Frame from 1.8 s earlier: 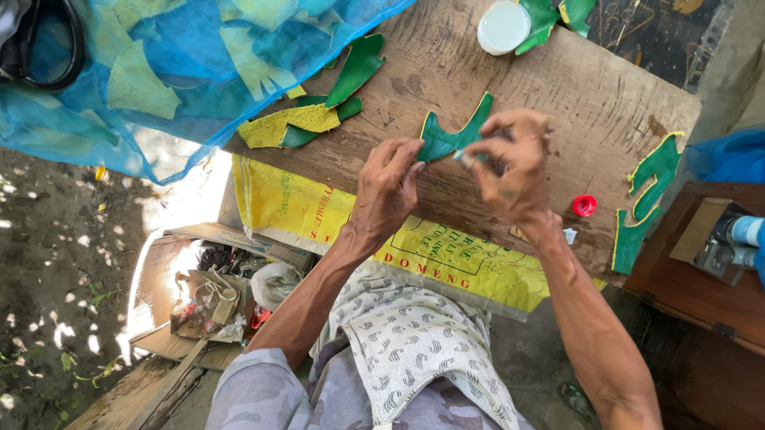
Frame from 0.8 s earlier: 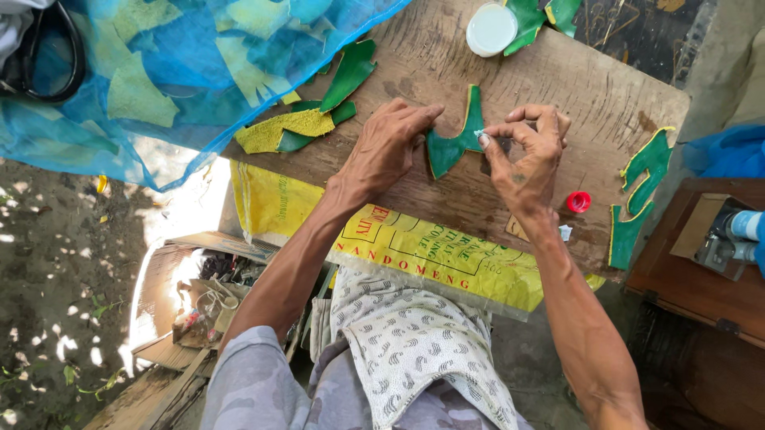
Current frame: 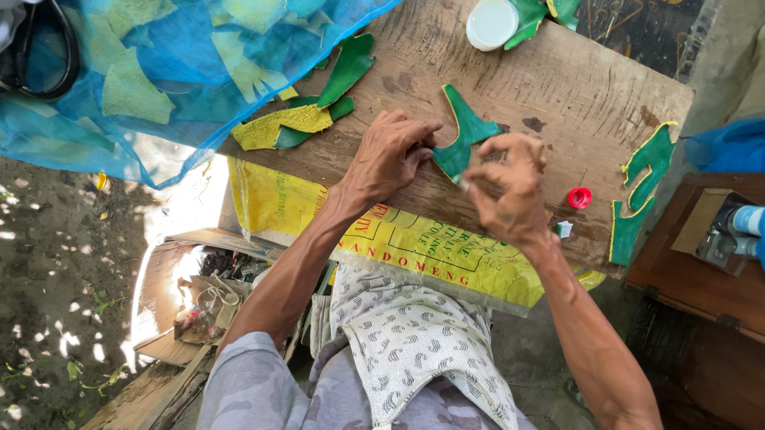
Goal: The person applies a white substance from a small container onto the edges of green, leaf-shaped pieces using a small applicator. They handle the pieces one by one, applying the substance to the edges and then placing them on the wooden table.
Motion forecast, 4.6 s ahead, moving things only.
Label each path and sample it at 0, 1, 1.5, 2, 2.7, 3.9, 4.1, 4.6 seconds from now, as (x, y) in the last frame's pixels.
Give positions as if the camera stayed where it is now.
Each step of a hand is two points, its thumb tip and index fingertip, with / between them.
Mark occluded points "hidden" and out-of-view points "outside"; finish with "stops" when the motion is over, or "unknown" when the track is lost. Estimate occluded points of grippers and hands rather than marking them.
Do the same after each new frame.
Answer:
small pale blue applicator wad: (461, 182) (461, 155) (486, 165) (423, 159) (424, 135) (480, 163) (469, 136) (465, 165)
green three-pronged Y-shaped piece: (464, 139) (463, 142) (453, 152) (434, 158) (422, 160) (467, 155) stops
left hand: (427, 155)/(440, 125) (425, 158)/(439, 132) (441, 180)/(414, 123) (411, 188)/(398, 147) (411, 188)/(395, 147) (431, 182)/(457, 128) (427, 176)/(456, 121) (429, 176)/(457, 122)
right hand: (465, 183)/(469, 181) (456, 161)/(463, 157) (494, 168)/(495, 160) (428, 166)/(430, 158) (423, 138)/(429, 136) (488, 166)/(490, 156) (471, 142)/(475, 135) (469, 167)/(467, 161)

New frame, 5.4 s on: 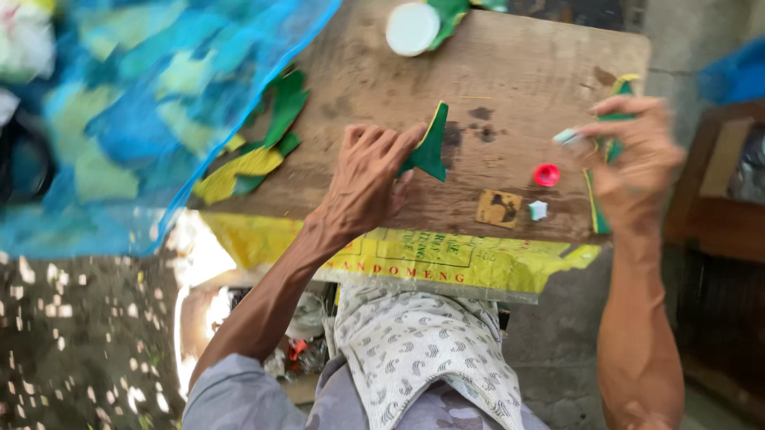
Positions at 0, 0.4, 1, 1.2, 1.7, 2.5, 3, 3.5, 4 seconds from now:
small pale blue applicator wad: (564, 137) (667, 126) (658, 118) (666, 115) (600, 84) (490, 81) (444, 38) (397, 7) (395, 1)
green three-pronged Y-shaped piece: (428, 149) (611, 76) (617, 83) (601, 16) stops
long green leaf-shaped piece with side lobe: (286, 105) (286, 105) (286, 105) (286, 105) (286, 105) (324, 130) (334, 141) (352, 141) (348, 143)
left hand: (404, 176)/(423, 123) (569, 75)/(636, 36) (579, 76)/(638, 52) (580, 73)/(624, 49) (364, 137)/(368, 109) (360, 183)/(333, 157) (311, 136)/(294, 130) (316, 136)/(315, 127) (336, 159)/(306, 131)
right hand: (570, 142)/(582, 131) (669, 129)/(677, 131) (659, 122)/(662, 123) (669, 120)/(676, 119) (603, 92)/(618, 90) (493, 87)/(500, 72) (447, 39)/(452, 31) (402, 14)/outside (404, 7)/outside

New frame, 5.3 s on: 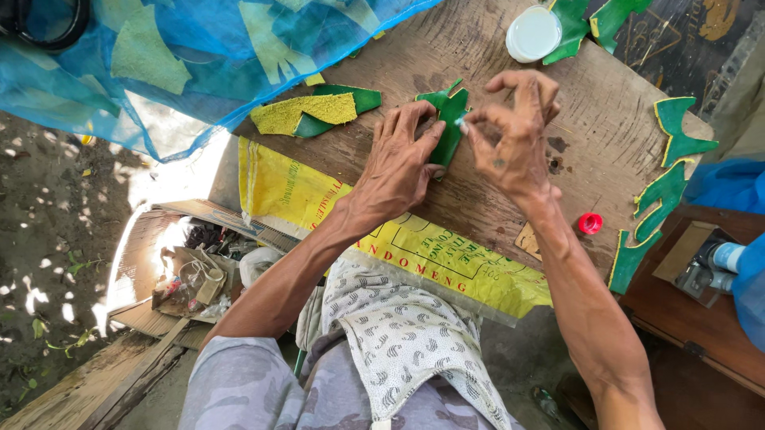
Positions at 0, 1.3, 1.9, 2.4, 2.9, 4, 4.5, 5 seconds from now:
small pale blue applicator wad: (460, 123) (440, 175) (476, 113) (450, 174) (452, 117) (478, 124) (459, 143) (464, 133)
long green leaf-shaped piece with side lobe: (448, 123) (455, 127) (454, 131) (456, 133) (453, 142) stops
left hand: (435, 174)/(443, 124) (428, 115)/(431, 76) (433, 109)/(442, 98) (432, 110)/(441, 99) (433, 111)/(441, 101) (434, 114)/(441, 100) (433, 114)/(438, 99) (433, 116)/(445, 104)
right hand: (464, 127)/(470, 126) (454, 187)/(447, 177) (479, 123)/(488, 117) (453, 180)/(455, 182) (454, 116)/(465, 120) (477, 129)/(485, 125) (464, 150)/(467, 149) (466, 139)/(471, 134)

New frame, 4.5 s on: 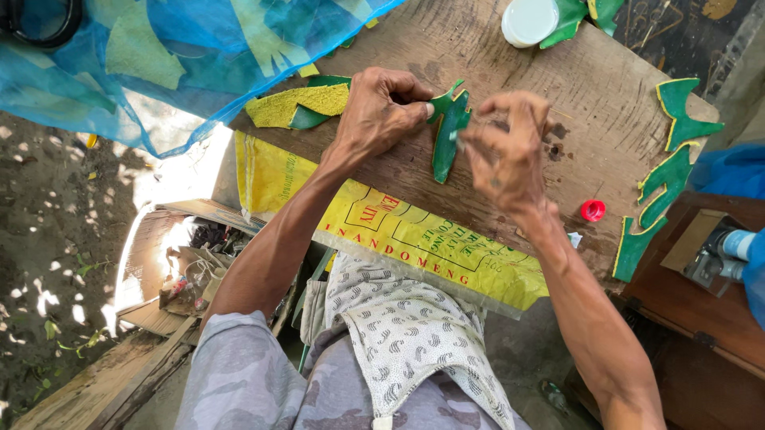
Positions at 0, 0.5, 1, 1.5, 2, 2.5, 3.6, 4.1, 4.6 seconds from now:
small pale blue applicator wad: (454, 136) (459, 126) (446, 155) (445, 113) (443, 132) (460, 120) (438, 113) (440, 110) (435, 107)
long green leaf-shaped piece with side lobe: (449, 131) (451, 136) (452, 135) (449, 143) (451, 150) (455, 129) (453, 126) (454, 126) (449, 131)
left hand: (426, 107)/(431, 92) (426, 109)/(439, 96) (429, 110)/(441, 98) (424, 114)/(423, 111) (425, 111)/(422, 110) (438, 95)/(447, 89) (429, 90)/(438, 84) stops
right hand: (460, 143)/(463, 141) (462, 131)/(466, 126) (451, 162)/(454, 166) (445, 121)/(456, 119) (449, 140)/(456, 137) (460, 123)/(469, 119) (437, 122)/(446, 127) (441, 116)/(448, 124) (438, 112)/(445, 115)

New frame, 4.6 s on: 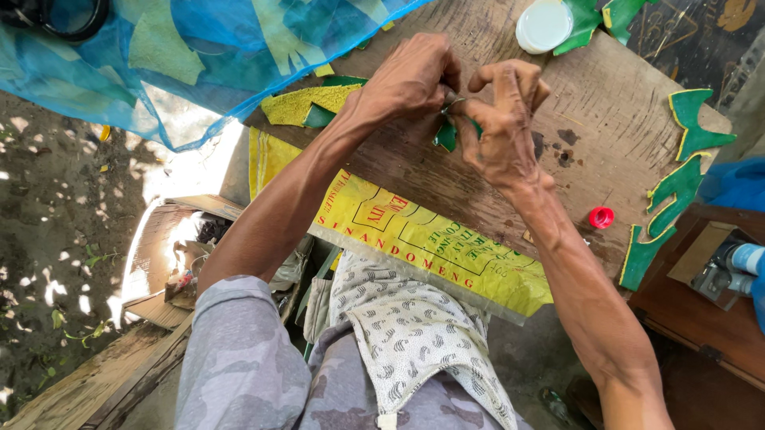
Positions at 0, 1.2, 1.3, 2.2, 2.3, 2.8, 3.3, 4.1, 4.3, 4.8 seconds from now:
small pale blue applicator wad: (446, 110) (453, 157) (459, 139) (461, 122) (461, 128) (511, 183) (491, 152) (501, 215) (504, 147) (487, 151)
long green leaf-shaped piece with side lobe: (459, 134) (466, 129) (467, 133) (474, 140) (473, 141) (479, 141) (491, 150) (499, 156) (501, 160) (505, 162)
left hand: (438, 92)/(452, 87) (441, 93)/(451, 90) (443, 99)/(451, 93) (443, 95)/(455, 91) (443, 97)/(453, 92) (450, 93)/(462, 92) (462, 99)/(472, 101) (467, 105)/(473, 104) (468, 109)/(478, 107) (471, 111)/(473, 112)
right hand: (449, 115)/(456, 118) (470, 159)/(466, 162) (464, 142)/(469, 143) (471, 129)/(469, 126) (467, 136)/(466, 132) (519, 192)/(518, 189) (496, 157)/(498, 160) (510, 224)/(506, 216) (512, 151)/(514, 147) (490, 155)/(493, 155)

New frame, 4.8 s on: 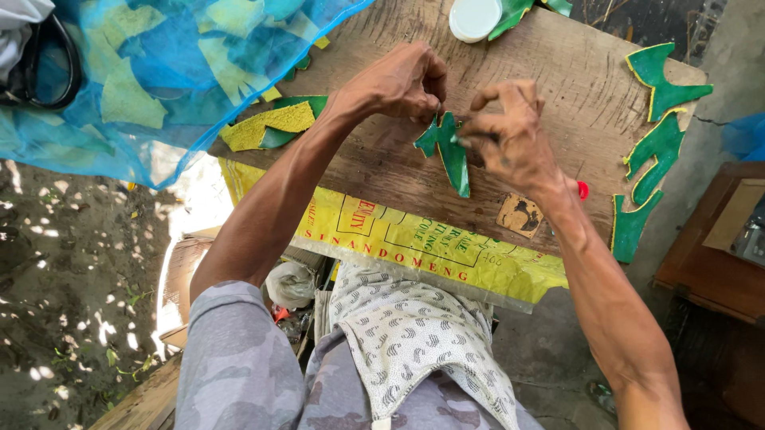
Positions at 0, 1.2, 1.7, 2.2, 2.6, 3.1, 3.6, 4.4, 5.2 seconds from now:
small pale blue applicator wad: (455, 140) (731, 160) (671, 142) (653, 156) (643, 161) (737, 79) (557, 89) (545, 85) (483, 60)
green three-pronged Y-shaped piece: (663, 87) (663, 87) (663, 87) (713, 115) (688, 91) stops
long green leaf-shaped piece with side lobe: (451, 150) (764, 63) (686, 73) (714, 44) stops
small green triangular piece: hidden hidden hidden hidden hidden hidden outside (429, 124) (427, 139)
left hand: (430, 106)/(432, 106) (692, 34)/(686, 36) (627, 34)/(644, 34) (611, 91)/(637, 91) (609, 91)/(633, 97) (527, 93)/(506, 100) (312, 49)/(321, 38) (415, 61)/(424, 38) (418, 164)/(415, 119)
right hand: (460, 143)/(461, 143) (728, 165)/(733, 167) (669, 149)/(682, 143) (644, 165)/(654, 162) (643, 167)/(655, 161) (725, 96)/(737, 95) (562, 90)/(566, 88) (549, 90)/(557, 81) (485, 67)/(493, 68)

